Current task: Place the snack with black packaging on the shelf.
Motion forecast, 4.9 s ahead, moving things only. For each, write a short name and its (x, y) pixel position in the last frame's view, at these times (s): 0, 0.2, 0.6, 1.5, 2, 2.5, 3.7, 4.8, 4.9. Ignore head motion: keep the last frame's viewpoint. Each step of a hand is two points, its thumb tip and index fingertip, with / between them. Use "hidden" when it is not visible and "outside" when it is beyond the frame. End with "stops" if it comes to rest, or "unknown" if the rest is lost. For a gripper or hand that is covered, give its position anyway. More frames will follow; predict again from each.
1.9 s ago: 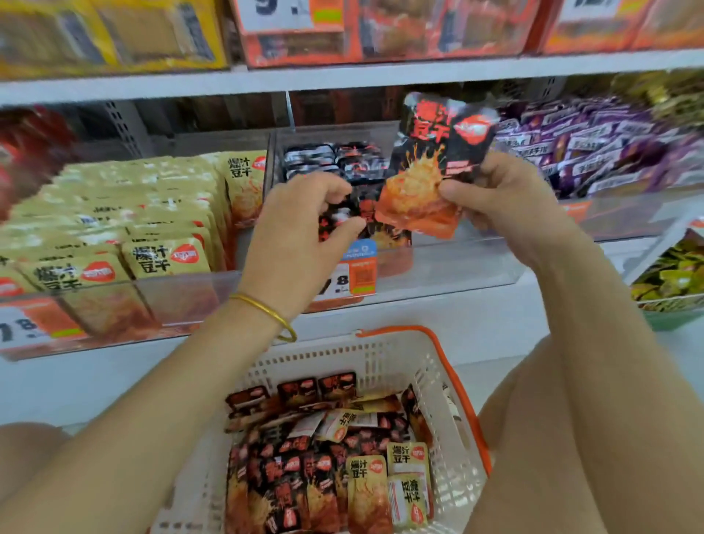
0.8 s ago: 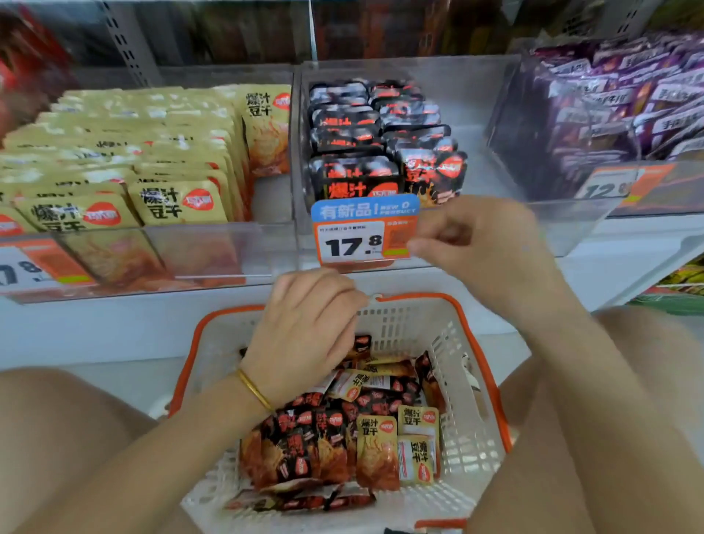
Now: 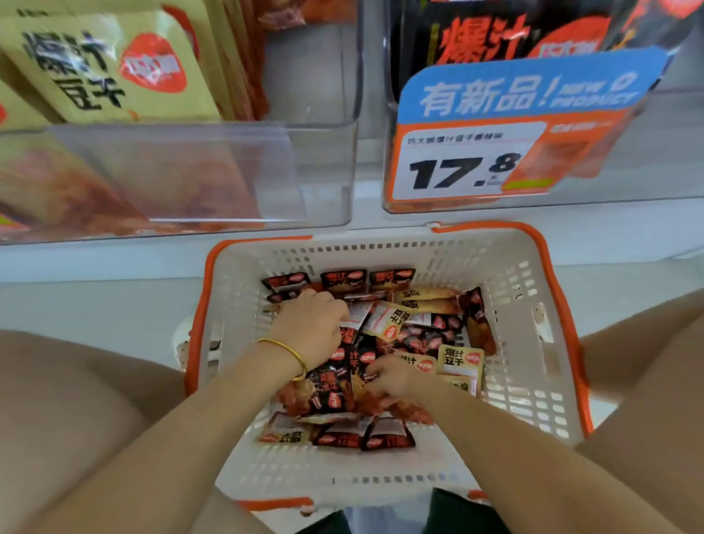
black snack packet: (368, 380) (369, 379) (434, 341) (637, 63) (639, 72) (681, 76) (681, 76) hidden hidden
black snack packet: hidden hidden hidden hidden hidden hidden (470, 330) (692, 74) (688, 88)
left hand: (335, 315)/(348, 307) (339, 315)/(349, 303) (416, 304)/(397, 297) (624, 80)/outside (631, 84)/outside (327, 319)/(338, 311) (445, 278)/(447, 265) (600, 209)/(645, 139) (501, 280)/(525, 256)
right hand: (369, 389)/(366, 372) (384, 364)/(374, 362) (461, 309)/(461, 292) (691, 7)/outside outside (399, 326)/(394, 316) (479, 327)/(464, 316) outside (659, 149)/outside

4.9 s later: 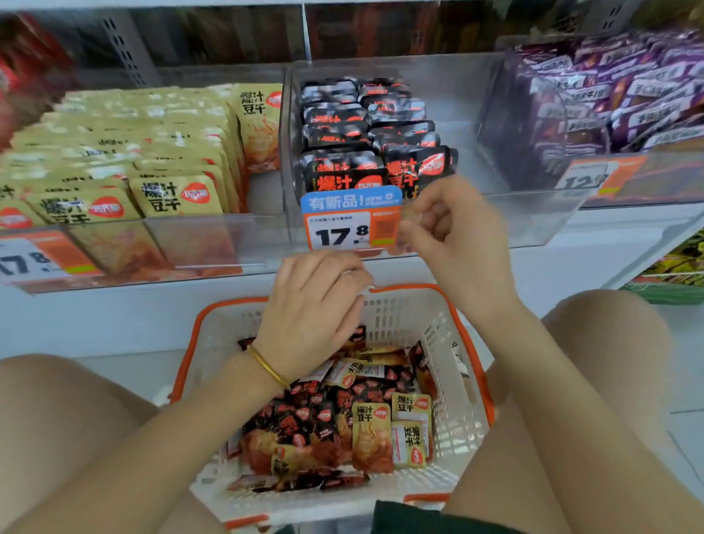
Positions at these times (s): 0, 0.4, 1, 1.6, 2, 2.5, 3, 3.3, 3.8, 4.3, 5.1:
black snack packet: hidden hidden hidden (359, 353) (492, 148) (431, 195) (419, 203) stops
left hand: (358, 287)/(366, 273) (289, 379)/(299, 374) (304, 409)/(309, 402) (337, 331)/(353, 324) (414, 151)/(430, 94) (408, 150)/(418, 124) (393, 151)/(414, 151) (352, 279)/(374, 279) (279, 406)/(292, 396) (284, 409)/(290, 405) (405, 117)/(410, 82)
right hand: (405, 223)/(414, 208) (341, 353)/(340, 353) (352, 357)/(351, 357) (357, 342)/(353, 332) (494, 156)/(502, 145) (438, 187)/(456, 178) (459, 173)/(467, 162) (394, 256)/(399, 248) (347, 368)/(351, 374) (351, 362)/(352, 364) (490, 101)/(513, 66)

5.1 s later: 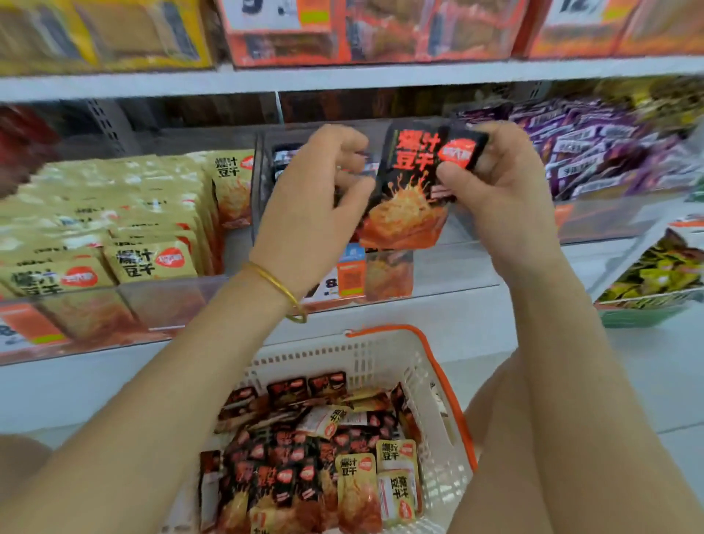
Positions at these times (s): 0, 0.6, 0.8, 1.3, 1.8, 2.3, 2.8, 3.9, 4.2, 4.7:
black snack packet: (416, 187) (398, 252) (394, 252) stops
left hand: (363, 183)/(366, 154) (360, 209)/(366, 191) (356, 209)/(371, 195) (354, 220)/(372, 196) (350, 217)/(368, 198) (311, 352)/(322, 344) (247, 459)/(261, 447) (265, 478)/(262, 477) (254, 498)/(273, 479) (302, 419)/(311, 428)
right hand: (435, 168)/(450, 141) (405, 221)/(415, 216) (398, 224)/(414, 218) (398, 235)/(428, 224) (389, 239)/(394, 228) (351, 324)/(352, 307) (314, 412)/(317, 411) (337, 412)/(337, 413) (336, 419)/(337, 421) (335, 421)/(336, 405)

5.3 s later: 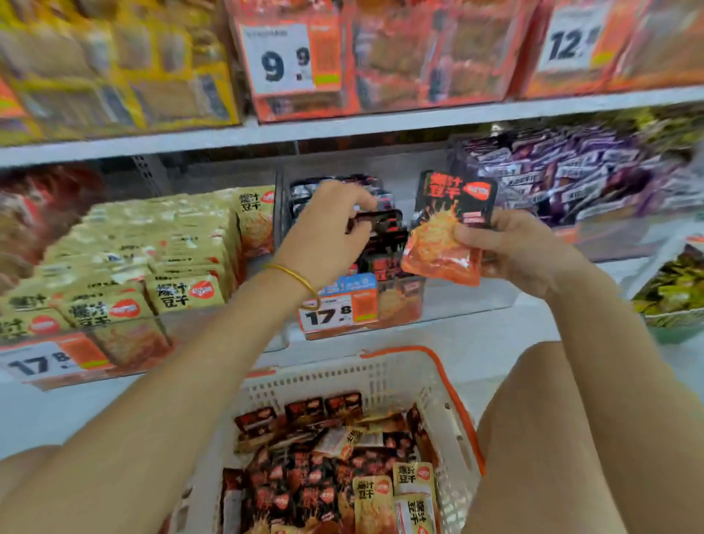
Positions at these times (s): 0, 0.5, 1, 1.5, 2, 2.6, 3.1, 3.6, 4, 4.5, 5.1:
black snack packet: (449, 228) (423, 193) (404, 193) (399, 190) (399, 190) (399, 190) (399, 190) (399, 190) (399, 190) (399, 190) hidden
black snack packet: hidden hidden hidden hidden hidden hidden (379, 418) (420, 360) (448, 280) (459, 193) (400, 192)
left hand: (357, 225)/(372, 209) (367, 206)/(366, 190) (379, 204)/(376, 186) (384, 191)/(381, 182) (353, 389)/(357, 396) (327, 413)/(336, 416) (357, 404)/(350, 386) (405, 336)/(390, 332) (429, 255)/(419, 239) (399, 210)/(389, 198) (399, 219)/(389, 198)
right hand: (452, 237)/(453, 229) (427, 204)/(432, 199) (405, 203)/(416, 195) (414, 185)/(435, 182) (391, 393)/(396, 403) (409, 462)/(392, 437) (410, 420)/(385, 415) (443, 370)/(422, 349) (463, 294)/(461, 266) (463, 200)/(477, 199) (407, 202)/(421, 191)

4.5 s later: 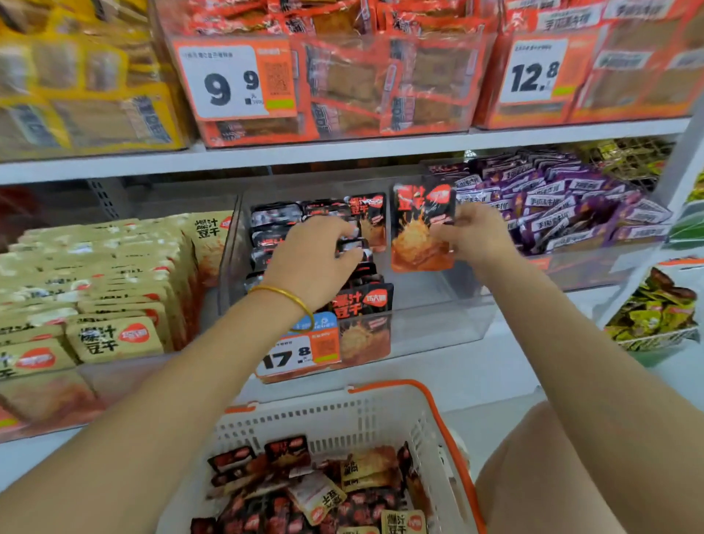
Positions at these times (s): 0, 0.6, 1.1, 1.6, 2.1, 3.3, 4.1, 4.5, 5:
black snack packet: (422, 227) (369, 220) (363, 219) (363, 219) (363, 219) (363, 219) hidden hidden hidden
black snack packet: hidden hidden hidden hidden (323, 451) (405, 234) (367, 221) stops
left hand: (359, 245)/(350, 230) (361, 253)/(353, 229) (375, 289)/(385, 269) (277, 480)/(271, 494) (270, 462)/(259, 472) (354, 277)/(339, 260) (337, 287)/(341, 272) (257, 474)/(262, 472) (240, 464)/(237, 459)
right hand: (430, 232)/(444, 232) (377, 229)/(392, 217) (396, 212)/(407, 203) (352, 460)/(355, 472) (343, 457)/(333, 454) (408, 242)/(416, 235) (386, 224)/(399, 225) (330, 447)/(335, 452) (301, 471)/(287, 450)

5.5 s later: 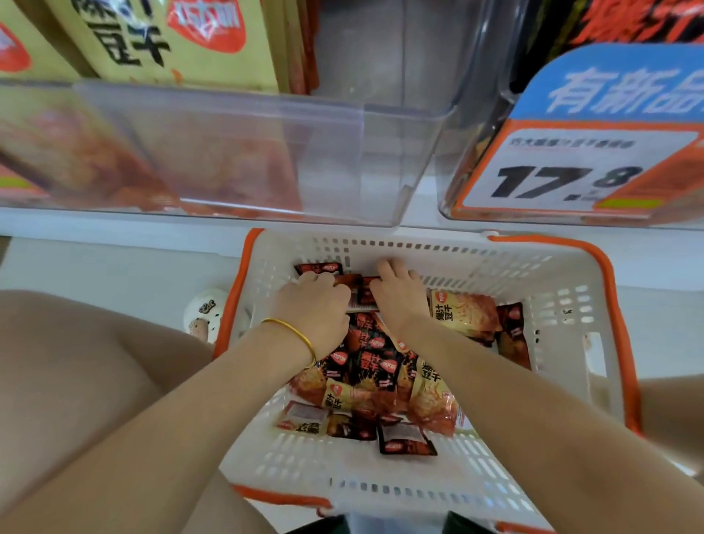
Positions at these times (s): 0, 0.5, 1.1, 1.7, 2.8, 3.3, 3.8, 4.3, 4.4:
black snack packet: (372, 291) (421, 315) outside outside outside outside outside hidden hidden
left hand: (348, 301)/(338, 294) (412, 319)/(401, 298) unknown
right hand: (386, 299)/(379, 284) (460, 310)/(432, 308) outside outside outside unknown

